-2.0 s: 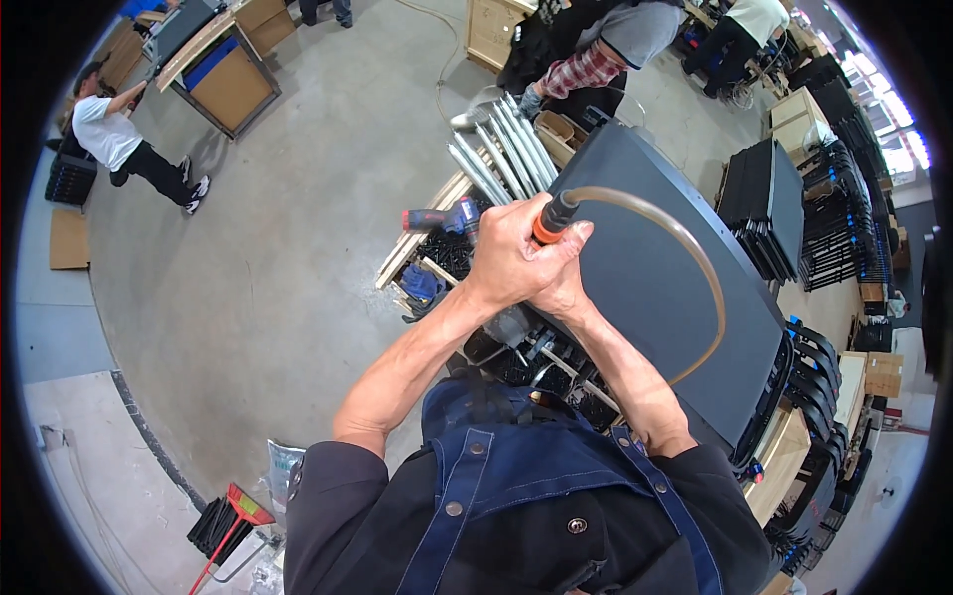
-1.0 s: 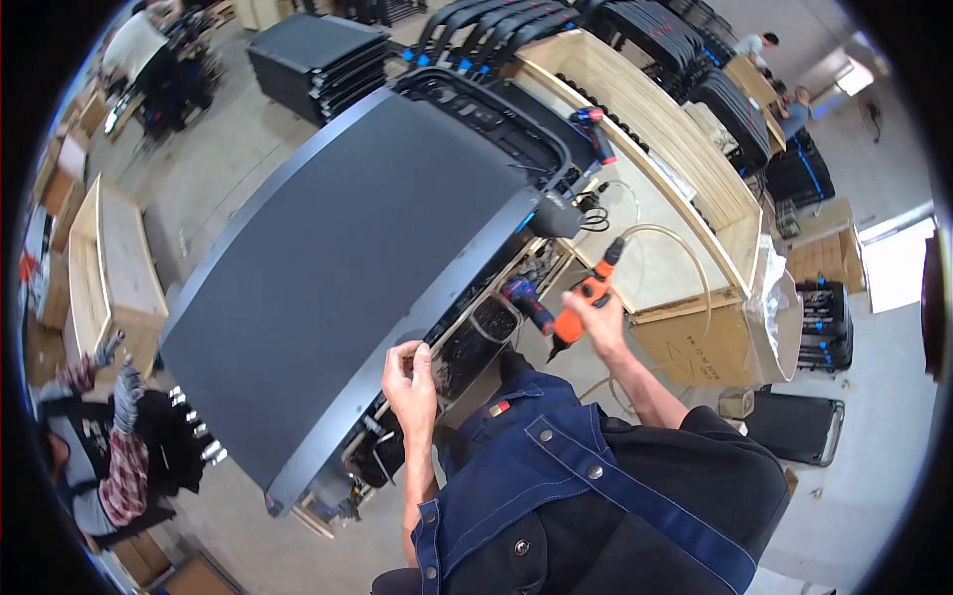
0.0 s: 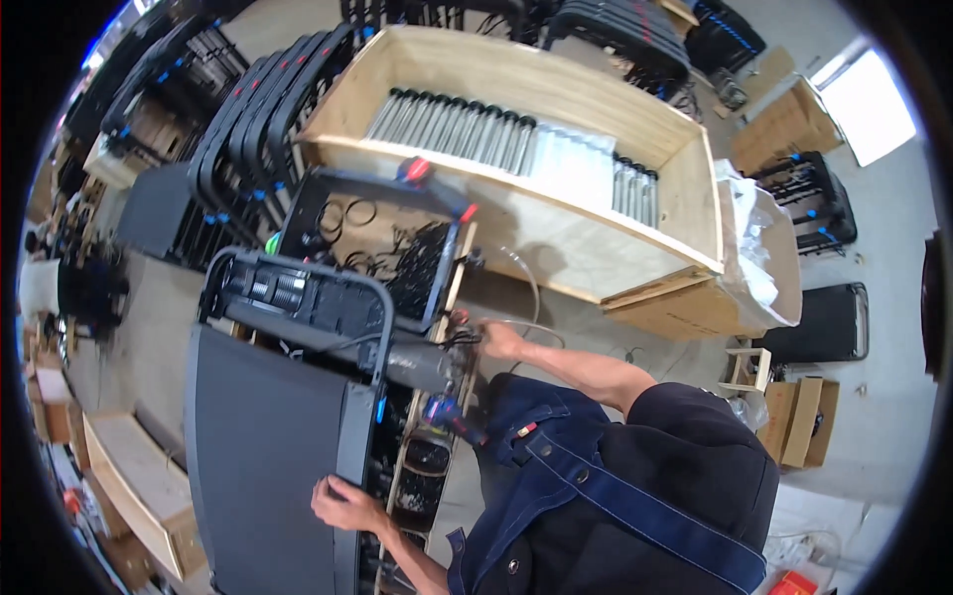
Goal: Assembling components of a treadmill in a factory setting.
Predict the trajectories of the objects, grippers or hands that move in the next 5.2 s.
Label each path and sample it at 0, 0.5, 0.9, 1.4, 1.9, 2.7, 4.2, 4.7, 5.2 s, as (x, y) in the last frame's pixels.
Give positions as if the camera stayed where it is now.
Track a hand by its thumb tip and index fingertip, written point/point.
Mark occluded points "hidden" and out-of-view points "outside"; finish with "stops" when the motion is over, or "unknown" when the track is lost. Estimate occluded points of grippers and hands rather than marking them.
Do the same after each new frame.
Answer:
steel roller with black pulley: hidden (542, 143) (537, 170) (543, 133) (510, 288) (407, 348) (219, 378) (188, 349) (193, 387)
black rubber drive belt: hidden hidden hidden hidden hidden (362, 235) (249, 250) (187, 254) hidden
left hand: (329, 475)/(325, 476) (349, 480)/(335, 490) (465, 481)/(453, 492) (446, 310)/(435, 305) (530, 319)/(487, 286) (399, 346)/(414, 337) (228, 272)/(218, 280) (220, 340)/(208, 346) (301, 395)/(290, 405)
right hand: (479, 345)/(474, 325) (551, 147)/(547, 151) (526, 203)/(531, 206) (554, 164)/(545, 164) (447, 209)/(443, 227) (363, 238)/(369, 236) (239, 269)/(250, 254) (177, 269)/(199, 264) (196, 364)/(210, 347)

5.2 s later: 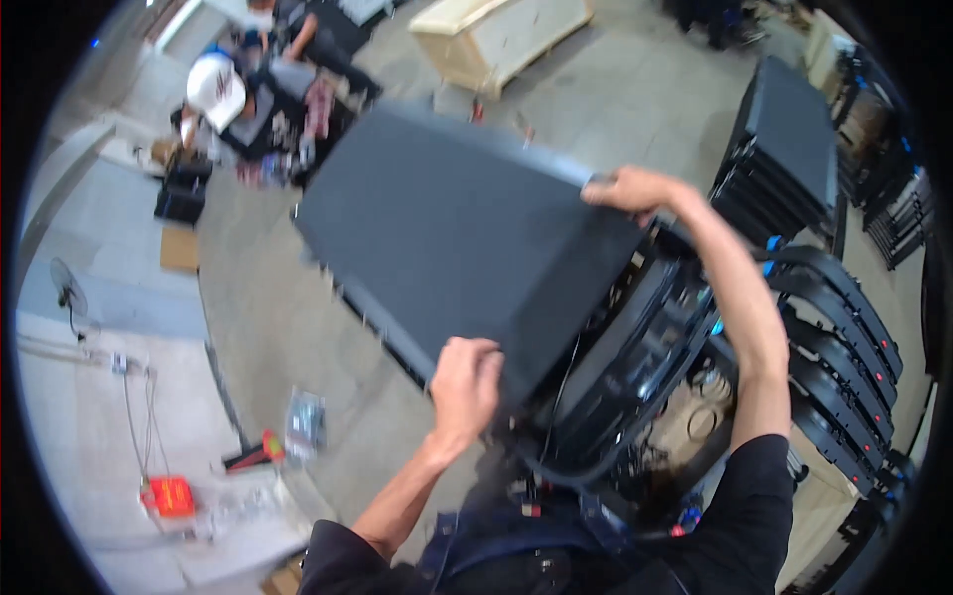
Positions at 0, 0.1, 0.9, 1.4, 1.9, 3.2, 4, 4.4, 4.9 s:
steel roller with black pulley: (563, 168) (593, 175) (598, 344) (608, 346) (593, 337) hidden hidden hidden hidden
left hand: (502, 359)/(495, 342) (468, 403)/(463, 392) (509, 452)/(504, 448) (525, 451)/(513, 442) (522, 436)/(502, 433) (515, 435)/(532, 443) (507, 424)/(523, 423) (509, 432)/(521, 425) (509, 435)/(516, 428)
right hand: (588, 189)/(610, 202) (596, 173)/(607, 188) (686, 231)/(698, 255) (694, 221)/(700, 241) (668, 388)/(665, 391) (555, 476)/(561, 471) (530, 464)/(534, 458) (525, 460)/(529, 455) (657, 528)/(669, 542)

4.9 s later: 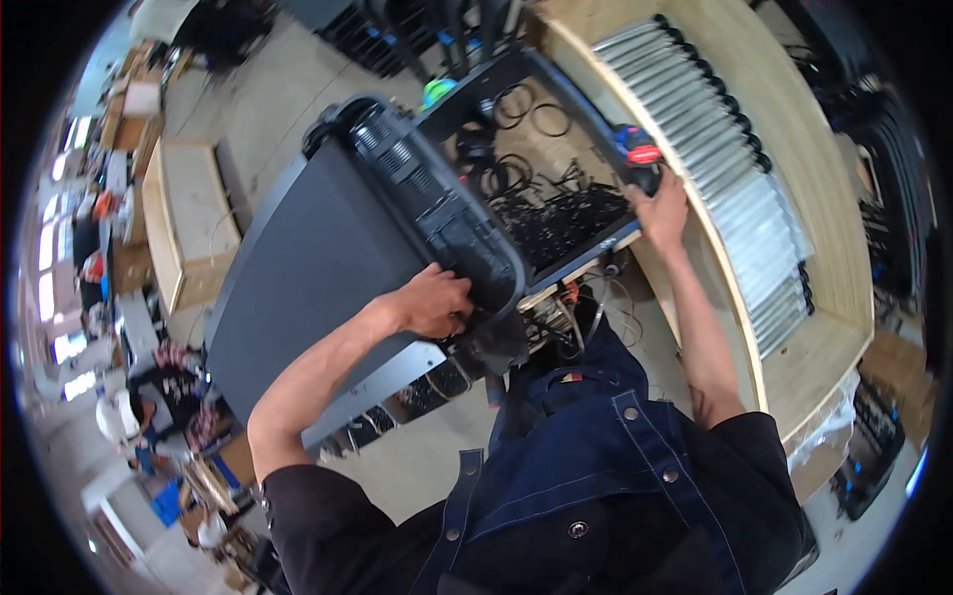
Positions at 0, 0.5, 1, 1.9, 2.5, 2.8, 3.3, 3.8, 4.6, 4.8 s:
blue and red cordless drill with long bit: (640, 161) (658, 191) (619, 288) (608, 262) (588, 239) (595, 233) (647, 184) (641, 171) (638, 184) (638, 184)
black treadmill deck: (328, 268) (328, 268) (328, 268) (328, 268) (328, 268) (328, 268) (328, 268) (328, 268) (293, 343) (293, 341)
left hand: (457, 332)/(454, 324) (456, 336)/(453, 330) (453, 336)/(453, 330) (453, 336)/(455, 325) (433, 298)/(427, 270) (363, 347)/(339, 337) (357, 366)/(337, 358) (364, 359)/(341, 352) (311, 433)/(291, 424) (311, 429)/(292, 422)
right hand: (633, 183)/(657, 170) (640, 215)/(652, 192) (614, 325)/(608, 291) (611, 301)/(604, 282) (596, 281)/(587, 263) (599, 274)/(585, 244) (628, 207)/(634, 191) (642, 227)/(653, 197) (372, 379)/(369, 376) (376, 377)/(374, 372)

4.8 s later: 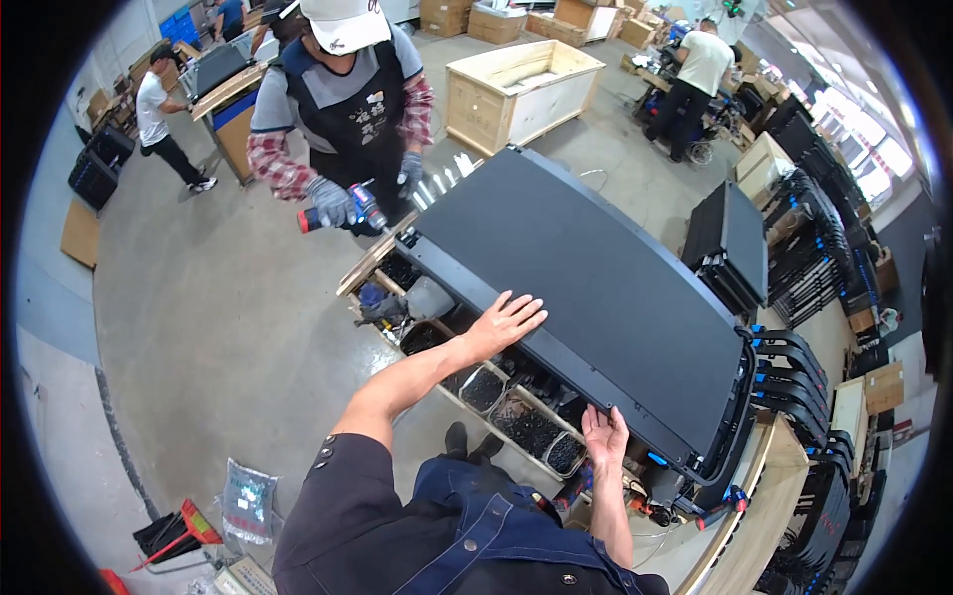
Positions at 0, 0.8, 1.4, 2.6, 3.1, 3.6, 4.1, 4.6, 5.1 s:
black treadmill deck: (588, 297) (660, 306) (614, 352) (580, 344) (587, 340) stops
blue and red cordless drill with short bit: (573, 488) (573, 488) (573, 488) (573, 488) (573, 488) (573, 488) (573, 488) (572, 475) (617, 518)
left hand: (517, 328)/(543, 311) (694, 172)/(689, 128) (658, 197)/(630, 189) (536, 319)/(540, 299) (547, 314)/(549, 296) (549, 321)/(550, 304) (544, 311)/(546, 295) (565, 456)/(566, 448) (541, 461)/(540, 460)
right hand: (615, 407)/(609, 402) (616, 408)/(591, 400) (603, 435)/(603, 427) (589, 439)/(590, 431) (590, 434)/(591, 428) (569, 442)/(569, 438) (652, 440)/(664, 430) (558, 481)/(578, 493) (623, 535)/(612, 516)

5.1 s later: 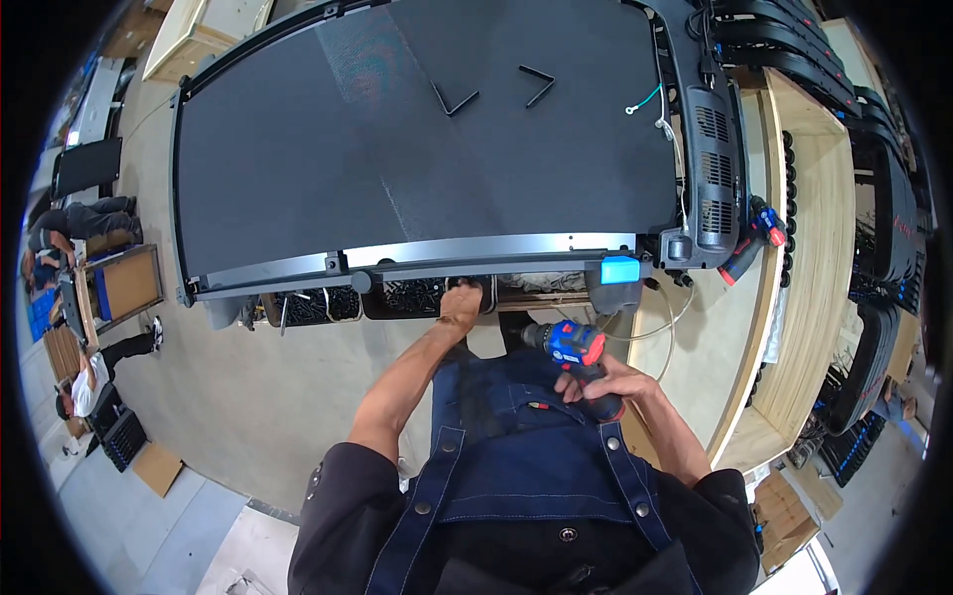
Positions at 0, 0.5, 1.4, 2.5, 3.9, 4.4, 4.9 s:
blue and red cordless drill with short bit: (573, 348) (555, 331) (591, 310) (667, 278) (676, 288) (650, 257) (635, 265)
black L-shaped bracket: (453, 104) (453, 104) (453, 104) (480, 135) (581, 230) hidden hidden
left hand: (474, 296)/(473, 293) (459, 291)/(456, 283) (470, 290)/(470, 269) (469, 134)/(461, 119) (563, 225)/(572, 212) stops
right hand: (579, 384)/(564, 350) (556, 360)/(558, 340) (573, 355)/(564, 311) (634, 316)/(632, 277) (665, 327)/(668, 298) (664, 295)/(668, 276) (665, 288)/(653, 263)

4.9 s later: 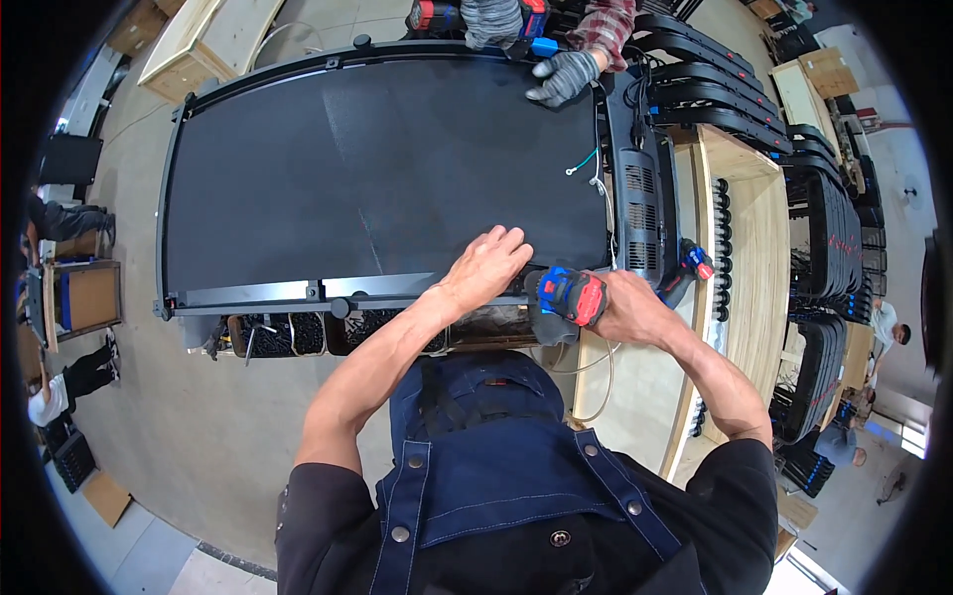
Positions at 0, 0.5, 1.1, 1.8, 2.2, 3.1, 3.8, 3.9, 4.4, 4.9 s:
blue and red cordless drill with short bit: (569, 296) (549, 279) (586, 265) (600, 352) (579, 351) (553, 362) (570, 364) (582, 358) (577, 298) (575, 297)
left hand: (514, 266)/(516, 260) (504, 273)/(504, 266) (450, 314)/(450, 312) (435, 336)/(436, 327) (436, 334)/(434, 326) (446, 327)/(462, 327) (478, 315)/(497, 317) (492, 309)/(512, 314) (528, 301)/(545, 312) (521, 315)/(538, 324)
right hand: (595, 314)/(585, 296) (586, 300)/(575, 272) (611, 294)/(606, 273) (578, 385)/(584, 360) (557, 385)/(563, 365) (533, 398)/(537, 372) (546, 394)/(552, 371) (557, 387)/(563, 363) (589, 337)/(588, 307) (594, 320)/(595, 303)

